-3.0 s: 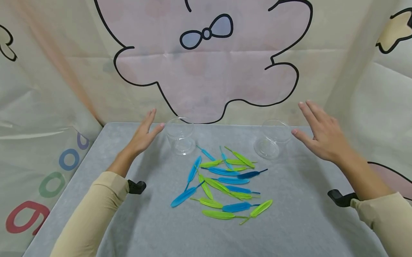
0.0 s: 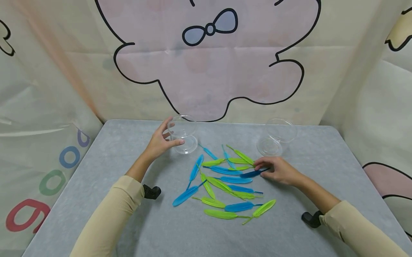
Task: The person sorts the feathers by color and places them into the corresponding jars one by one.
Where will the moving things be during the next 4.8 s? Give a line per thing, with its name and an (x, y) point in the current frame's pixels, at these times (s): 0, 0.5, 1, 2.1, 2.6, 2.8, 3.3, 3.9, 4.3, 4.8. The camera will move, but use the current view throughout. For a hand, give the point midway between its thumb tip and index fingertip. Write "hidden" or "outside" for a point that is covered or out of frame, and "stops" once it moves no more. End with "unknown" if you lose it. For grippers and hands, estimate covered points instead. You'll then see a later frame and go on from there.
dark blue feather: (252, 173) (252, 173) (249, 171) (241, 149) (227, 134) (222, 128) (212, 123) (200, 122) (188, 125) (185, 127)
right hand: (260, 171) (259, 171) (259, 170) (250, 149) (237, 134) (231, 128) (222, 123) (208, 121) (195, 123) (190, 125)

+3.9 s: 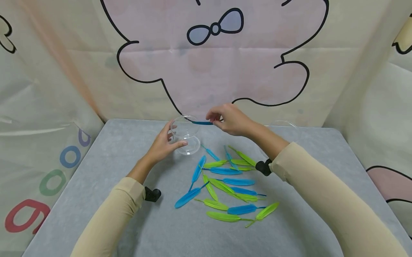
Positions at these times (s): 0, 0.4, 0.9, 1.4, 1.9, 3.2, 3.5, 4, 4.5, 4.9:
dark blue feather: (204, 123) (192, 125) (188, 128) (186, 132) (190, 138) stops
right hand: (212, 122) (199, 124) (194, 126) (190, 128) (194, 125) (246, 161) (251, 169) (254, 175) (253, 179) (252, 182)

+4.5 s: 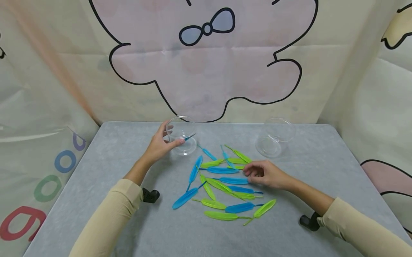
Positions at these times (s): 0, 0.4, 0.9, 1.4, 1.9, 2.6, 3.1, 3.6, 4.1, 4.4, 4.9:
blue feather: (234, 181) (234, 181) (232, 180) (230, 174) (229, 171) (229, 156) (220, 145) (215, 130) (215, 114) (210, 107) (199, 107)
right hand: (248, 177) (248, 181) (247, 180) (247, 177) (246, 171) (240, 149) (230, 137) (226, 119) (225, 102) (220, 94) (208, 94)

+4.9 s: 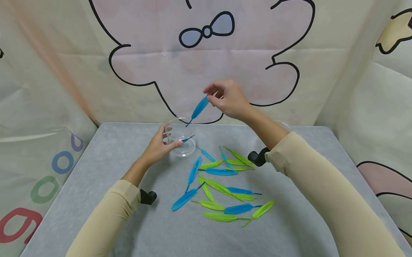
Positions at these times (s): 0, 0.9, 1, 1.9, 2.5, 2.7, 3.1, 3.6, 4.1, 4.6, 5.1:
blue feather: (199, 109) (189, 128) (189, 129) stops
right hand: (207, 95) (192, 116) (191, 118) (197, 126) (219, 149) (228, 159) (234, 170) (238, 174) stops

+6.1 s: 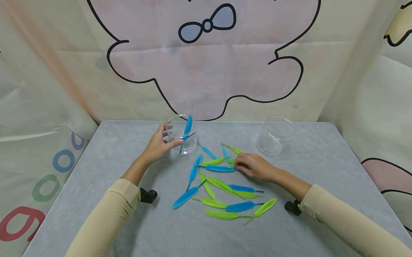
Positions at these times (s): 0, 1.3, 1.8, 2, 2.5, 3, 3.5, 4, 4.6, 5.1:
blue feather: (220, 168) (223, 154) (219, 139) (215, 132) (208, 115) (198, 108) (193, 113) (189, 126) (187, 130) (187, 131)
right hand: (238, 169) (237, 144) (233, 129) (230, 121) (224, 104) (213, 98) (205, 104) (197, 115) (191, 121) (206, 124)

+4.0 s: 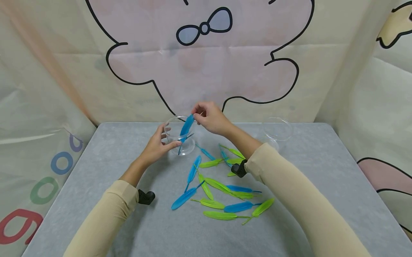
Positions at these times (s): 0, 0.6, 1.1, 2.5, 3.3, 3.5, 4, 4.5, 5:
blue feather: (241, 189) (241, 189) (241, 189) (241, 189) (241, 189) (241, 189) (240, 189) (239, 186) (233, 174)
right hand: (195, 116) (189, 122) (203, 124) (249, 181) (250, 185) (249, 185) (249, 184) (248, 179) (242, 168)

